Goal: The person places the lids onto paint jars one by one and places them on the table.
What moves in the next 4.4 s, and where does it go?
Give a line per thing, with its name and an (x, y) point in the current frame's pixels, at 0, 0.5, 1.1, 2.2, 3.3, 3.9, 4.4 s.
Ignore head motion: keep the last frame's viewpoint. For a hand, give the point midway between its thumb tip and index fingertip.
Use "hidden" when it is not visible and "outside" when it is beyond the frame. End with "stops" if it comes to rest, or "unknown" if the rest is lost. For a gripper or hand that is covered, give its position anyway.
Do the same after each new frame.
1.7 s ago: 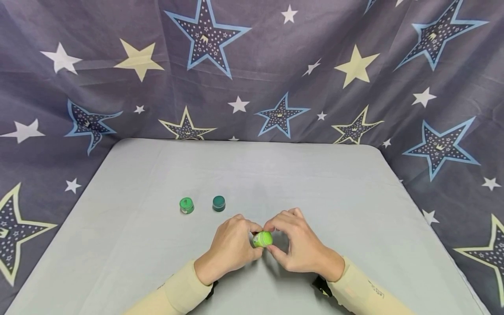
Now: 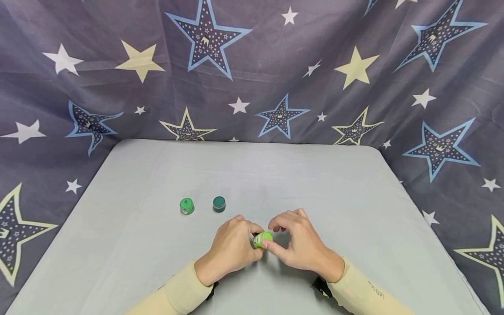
lime green paint jar: (259, 241) (259, 240) (259, 241) (259, 241) (259, 240) (256, 235) (252, 221)
lime green lid: (268, 237) (268, 239) (268, 239) (268, 239) (267, 238) (262, 233) (256, 217)
left hand: (257, 243) (258, 242) (257, 243) (259, 243) (258, 243) (254, 236) (249, 222)

